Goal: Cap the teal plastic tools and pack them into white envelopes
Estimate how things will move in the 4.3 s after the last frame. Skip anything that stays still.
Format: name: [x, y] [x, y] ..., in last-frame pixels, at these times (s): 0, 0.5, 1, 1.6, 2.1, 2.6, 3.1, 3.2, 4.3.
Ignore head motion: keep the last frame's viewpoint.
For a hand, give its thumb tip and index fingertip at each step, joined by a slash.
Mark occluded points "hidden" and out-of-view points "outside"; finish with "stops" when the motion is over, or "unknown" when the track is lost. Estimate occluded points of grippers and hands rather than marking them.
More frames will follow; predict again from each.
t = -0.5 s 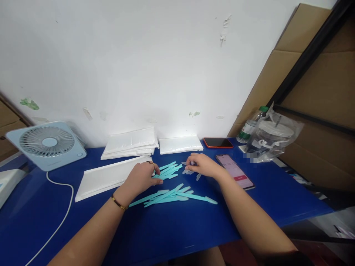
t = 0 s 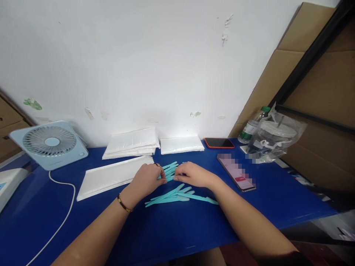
teal plastic tool: [200, 198] [200, 198] [200, 198] [200, 198] [200, 198] [200, 198] [193, 194] [191, 191] hidden
left hand: [165, 180]/[162, 181] [170, 192]/[165, 189] [167, 183]/[165, 186] [171, 195]/[167, 194] [165, 179]/[163, 179] [185, 203]/[182, 198] [179, 192]/[176, 196] [177, 190]/[174, 194] [165, 183]/[163, 181]
right hand: [176, 179]/[179, 181] [182, 187]/[182, 182] [181, 183]/[183, 182] [185, 193]/[186, 189] [206, 170]/[200, 165] unknown

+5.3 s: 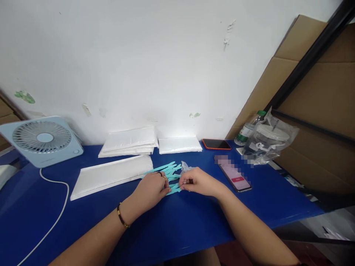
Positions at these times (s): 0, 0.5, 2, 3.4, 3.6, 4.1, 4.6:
left hand: [171, 189]/[166, 192] [168, 179]/[164, 185] [179, 205]/[178, 182] [164, 170]/[164, 177] [165, 170]/[165, 177] [170, 185]/[169, 185] [169, 190]/[167, 191]
right hand: [183, 189]/[182, 189] [184, 181]/[180, 177] [184, 161]/[182, 158] [188, 168]/[185, 171] [184, 171]/[182, 175] [186, 165]/[185, 164] [192, 164]/[189, 164]

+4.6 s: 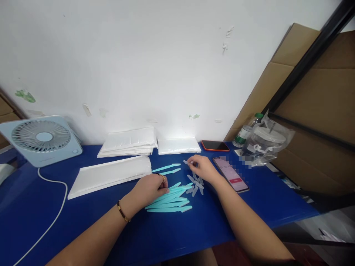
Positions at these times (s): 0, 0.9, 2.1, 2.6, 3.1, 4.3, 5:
teal plastic tool: hidden hidden hidden [172, 188] [170, 180] [172, 177] hidden
left hand: [168, 190]/[166, 191] [166, 172]/[163, 179] [168, 178]/[164, 180] [171, 190]/[168, 187] [169, 181]/[165, 184] [169, 176]/[167, 179] [166, 185]/[165, 187]
right hand: [191, 164]/[188, 165] [183, 172]/[176, 170] [185, 165]/[185, 165] [195, 176]/[194, 176] [191, 167]/[192, 166] [179, 172]/[179, 173] [195, 179]/[195, 179]

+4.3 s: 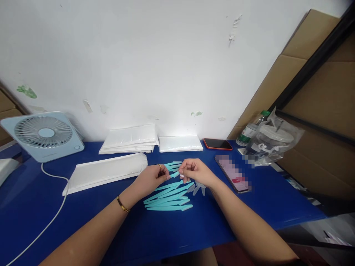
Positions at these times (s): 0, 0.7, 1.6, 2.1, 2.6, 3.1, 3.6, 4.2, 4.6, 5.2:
teal plastic tool: hidden [174, 183] [174, 176] [171, 174] hidden hidden hidden hidden hidden hidden
teal plastic tool: hidden hidden hidden [164, 193] [170, 182] [172, 179] [171, 175] hidden hidden hidden
teal plastic tool: hidden hidden hidden hidden [177, 192] [177, 192] [177, 192] [177, 180] [174, 172] [175, 172]
translucent plastic cap: hidden hidden hidden hidden hidden hidden hidden [199, 168] [194, 166] [189, 166]
left hand: [170, 175]/[167, 177] [167, 183]/[165, 185] [165, 178]/[163, 181] [165, 181]/[165, 176] [162, 184]/[162, 185] [160, 180]/[161, 184] [167, 179]/[170, 175] [163, 182]/[164, 187] [164, 179]/[163, 182] [165, 177]/[164, 180]
right hand: [180, 170]/[180, 171] [196, 178]/[196, 178] [194, 175]/[192, 175] [193, 176]/[191, 174] [194, 178]/[193, 178] [189, 177]/[186, 179] [189, 170]/[185, 169] [205, 180]/[204, 179] [197, 165]/[196, 163] [190, 163]/[192, 166]

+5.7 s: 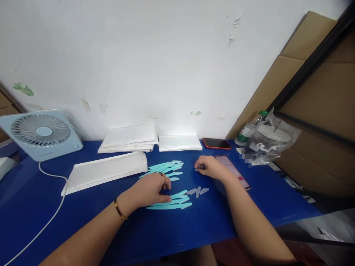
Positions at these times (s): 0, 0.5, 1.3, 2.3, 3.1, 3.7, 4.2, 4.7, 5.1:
teal plastic tool: hidden [167, 203] [167, 203] [167, 203] [173, 186] [174, 184] hidden hidden hidden
teal plastic tool: [169, 207] [169, 207] [169, 207] [169, 207] [169, 207] [169, 207] [173, 200] [172, 183] [172, 180]
translucent plastic cap: hidden hidden hidden [204, 191] [204, 191] [204, 191] [196, 184] [187, 176] [180, 178]
left hand: [171, 196]/[169, 190] [162, 179]/[161, 184] [170, 193]/[168, 191] [171, 192]/[169, 187] [169, 187]/[167, 188] [169, 185]/[169, 186] [169, 203]/[169, 201] [165, 186]/[165, 190] [165, 183]/[166, 187]
right hand: [201, 170]/[196, 169] [189, 174]/[186, 174] [194, 193]/[192, 188] [197, 187]/[195, 183] [186, 182]/[183, 181] [184, 182]/[182, 181] [198, 187]/[195, 185] [192, 177]/[194, 175] [182, 181]/[184, 179]

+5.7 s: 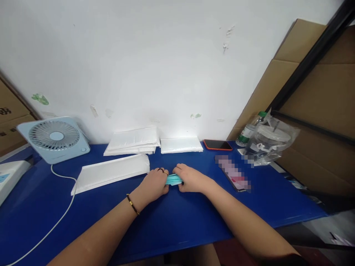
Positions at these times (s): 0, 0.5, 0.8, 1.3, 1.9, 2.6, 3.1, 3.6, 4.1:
white padded envelope: [111, 172] [111, 172] [111, 172] [111, 172] [109, 172] [156, 174] [157, 177] stops
bunch of teal plastic tools: [172, 179] [174, 175] [171, 179] [180, 179] [175, 175] [194, 159] [189, 173] [183, 173] [183, 174]
left hand: [166, 184]/[166, 179] [170, 181]/[169, 175] [181, 174]/[181, 171] [175, 178]/[174, 175] [149, 179]/[154, 160] [166, 191]/[166, 165] [165, 186]/[169, 169] [174, 186]/[175, 168] [175, 190]/[175, 164]
right hand: [181, 185]/[175, 177] [177, 180]/[172, 165] [164, 164]/[160, 166] [178, 176]/[178, 169] [179, 193]/[180, 192] [197, 172]/[198, 171] [204, 169]/[200, 169] [185, 169]/[179, 163] [195, 155]/[184, 154]

